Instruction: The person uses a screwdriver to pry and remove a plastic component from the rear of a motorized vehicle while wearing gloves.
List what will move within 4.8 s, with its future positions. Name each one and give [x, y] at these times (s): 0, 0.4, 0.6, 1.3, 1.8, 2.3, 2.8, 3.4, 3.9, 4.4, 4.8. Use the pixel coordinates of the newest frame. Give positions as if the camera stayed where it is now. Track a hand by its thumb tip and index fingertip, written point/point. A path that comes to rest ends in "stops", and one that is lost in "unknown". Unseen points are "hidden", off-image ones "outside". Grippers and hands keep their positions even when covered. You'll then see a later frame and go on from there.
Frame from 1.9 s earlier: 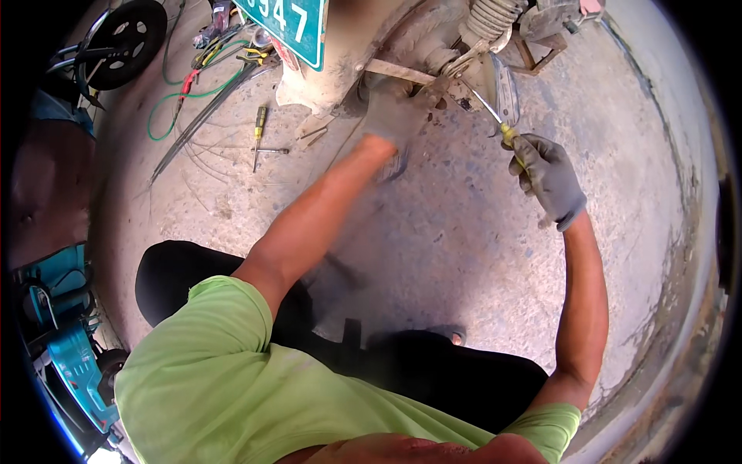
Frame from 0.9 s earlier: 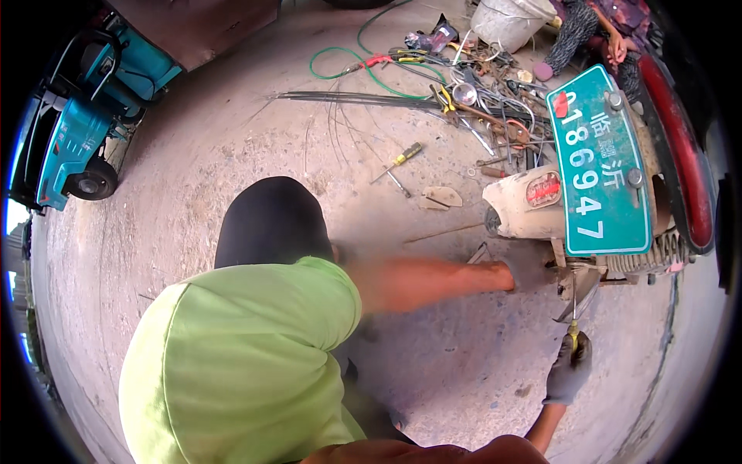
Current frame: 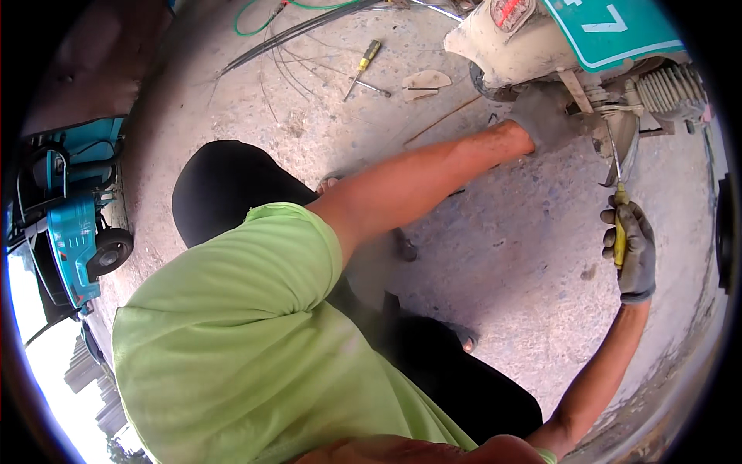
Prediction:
yellow-handled screwdriver: [620, 194] [617, 190] [619, 193] [622, 194] [619, 195] [620, 191] [618, 188] [616, 186] [615, 189] [631, 230] [623, 222]
left hand: [595, 126]/[583, 107] [591, 123]/[584, 106] [594, 125]/[581, 112] [593, 127]/[587, 105] [594, 125]/[591, 98] [596, 128]/[587, 109] [591, 123]/[585, 114] [584, 119]/[574, 121] [578, 123]/[571, 120] [564, 148]/[569, 141] [522, 141]/[523, 145]
right hand: [624, 205]/[612, 199] [628, 200]/[610, 203] [618, 208]/[614, 207] [623, 202]/[618, 208] [614, 208]/[611, 210] [621, 199]/[613, 204] [626, 197]/[608, 202] [623, 198]/[608, 205] [617, 204]/[602, 203] [629, 237]/[624, 223] [624, 217]/[617, 217]

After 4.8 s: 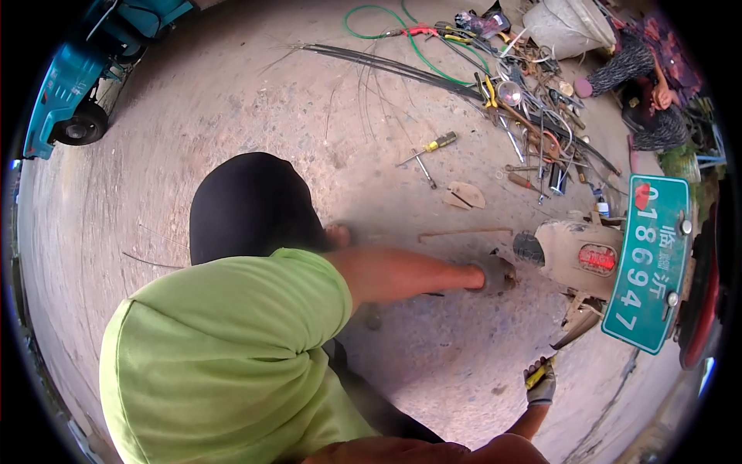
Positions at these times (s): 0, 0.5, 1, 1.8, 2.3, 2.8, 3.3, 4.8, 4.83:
yellow-handled screwdriver: [547, 364] [546, 356] [541, 360] [521, 391] [514, 400] [524, 390] [545, 395] [565, 391] [565, 391]
gray ribbed plastic cover: [488, 264] [481, 271] [478, 269] [446, 375] [449, 366] stops
left hand: [512, 284]/[509, 285] [487, 254]/[483, 255] [477, 257]/[472, 255] [443, 369]/[442, 362] [492, 279]/[488, 267] [487, 264]/[485, 255] [511, 358]/[510, 359] [602, 342]/[601, 340] [602, 342]/[601, 340]
right hand: [550, 361]/[544, 359] [548, 353]/[541, 352] [541, 361]/[535, 360] [518, 394]/[514, 395] [513, 400]/[507, 403] [521, 392]/[518, 392] [540, 402]/[537, 393] [561, 403]/[555, 393] [561, 403]/[554, 393]

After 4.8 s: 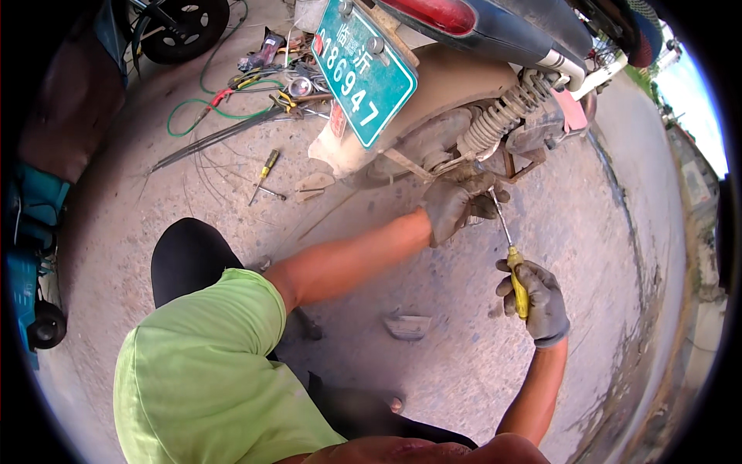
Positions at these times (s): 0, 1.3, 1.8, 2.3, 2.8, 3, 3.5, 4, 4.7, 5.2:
yellow-handled screwdriver: [514, 254] [481, 237] [470, 232] [470, 224] [486, 215] [491, 213] [491, 211] [484, 214] [473, 223] [463, 220]
left hand: [491, 177]/[493, 178] [466, 208]/[469, 225] [456, 205]/[460, 224] [456, 199]/[460, 218] [452, 191]/[453, 207] [430, 171]/[429, 183] [445, 186]/[445, 197] [445, 184]/[450, 190] [449, 186]/[451, 195] [441, 185]/[445, 195]
right hand: [518, 267]/[506, 266] [480, 249]/[476, 246] [469, 244]/[464, 248] [474, 237]/[474, 241] [492, 233]/[499, 223] [500, 230]/[505, 218] [504, 225]/[506, 212] [495, 230]/[495, 227] [473, 230]/[467, 242] [463, 228]/[458, 229]

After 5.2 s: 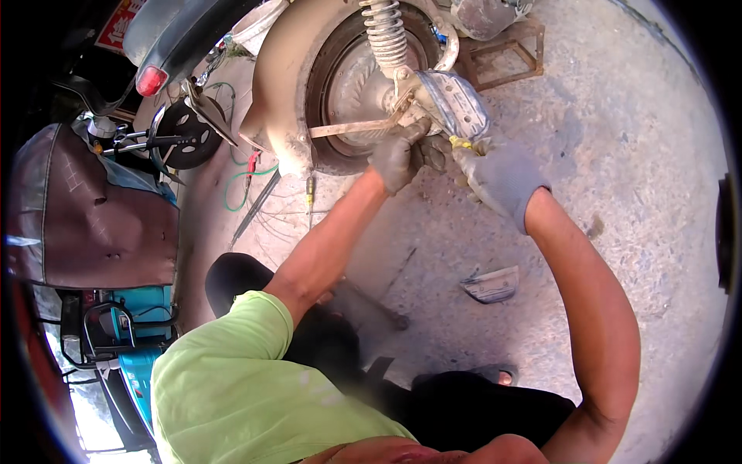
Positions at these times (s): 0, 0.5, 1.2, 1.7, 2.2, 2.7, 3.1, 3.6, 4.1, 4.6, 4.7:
yellow-handled screwdriver: [458, 142] [457, 145] [456, 150] [456, 152] [448, 149] [456, 147] [458, 106] [455, 98] [522, 92] [526, 121] [522, 121]
left hand: [424, 121]/[441, 127] [431, 128]/[453, 145] [383, 112]/[389, 115] [400, 123]/[399, 118] [399, 127]/[396, 121] [401, 124]/[399, 120] [394, 120]/[393, 119] [384, 113]/[390, 110] [398, 116]/[397, 114] [409, 154]/[399, 135] [414, 175]/[412, 151]
right hand: [458, 150]/[466, 154] [460, 151]/[457, 170] [459, 159]/[459, 174] [456, 162]/[458, 171] [453, 162]/[456, 171] [462, 163]/[469, 164] [455, 138]/[481, 100] [456, 135]/[474, 93] [502, 112]/[510, 108] [518, 122]/[517, 126] [515, 121]/[513, 126]

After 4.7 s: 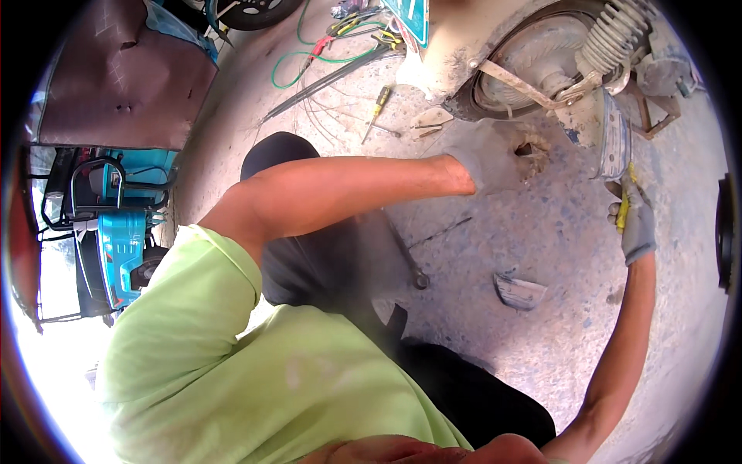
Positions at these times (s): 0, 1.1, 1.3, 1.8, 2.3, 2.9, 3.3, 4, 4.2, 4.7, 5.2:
yellow-handled screwdriver: [630, 180] [638, 186] [656, 179] [665, 201] [647, 199] [643, 193] [633, 215] [650, 198] [644, 203] [611, 206] [604, 190]
small metal screw: hidden hidden hidden [586, 87] [589, 97] [587, 103] [585, 124] [628, 96] [626, 106] hidden hidden
left hand: [539, 169]/[543, 142] [575, 130]/[566, 124] [567, 147]/[562, 146] [570, 83]/[592, 77] [576, 87]/[597, 91] [584, 99]/[592, 104] [581, 112]/[591, 121] [626, 86]/[640, 105] [620, 96]/[636, 115] [595, 118]/[592, 132] [562, 108]/[568, 118]
right hand: [627, 176]/[618, 175] [633, 191]/[627, 184] [652, 201]/[653, 174] [665, 250]/[666, 188] [652, 247]/[651, 189] [651, 234]/[656, 185] [640, 244]/[630, 212] [650, 221]/[640, 207] [642, 226]/[635, 212] [608, 227]/[604, 220] [604, 212]/[608, 206]

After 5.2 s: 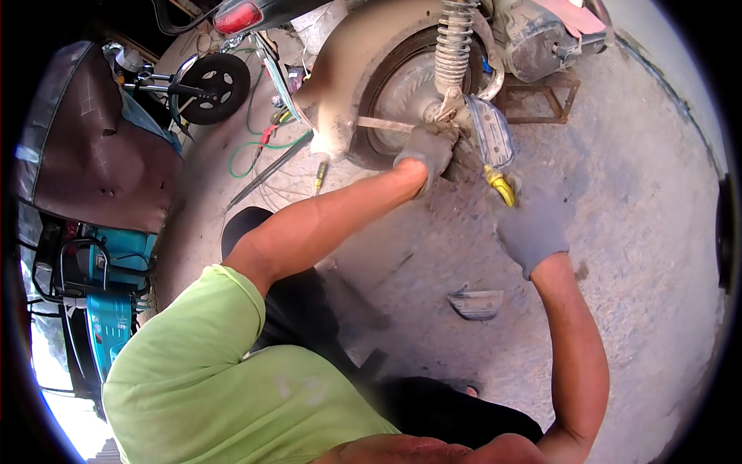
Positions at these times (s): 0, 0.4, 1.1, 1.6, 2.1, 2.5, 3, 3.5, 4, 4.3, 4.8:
yellow-handled screwdriver: [492, 175] [491, 170] [489, 165] [493, 161] [489, 167] [488, 165] [490, 159] [490, 162] [470, 178] stops
left hand: [450, 131]/[461, 137] [448, 130]/[453, 139] [460, 135]/[469, 143] [428, 142]/[426, 149] [412, 114]/[426, 125] [410, 120]/[425, 126] [410, 121]/[425, 128] [413, 119]/[429, 126] stops
right hand: [496, 192]/[504, 187] [493, 182]/[500, 182] [496, 181]/[501, 181] [511, 176]/[508, 171] [503, 184]/[503, 181] [500, 181]/[504, 179] [509, 174]/[506, 169] [506, 177]/[505, 175] [470, 192]/[478, 192] [476, 189]/[476, 190] [474, 196]/[480, 187]

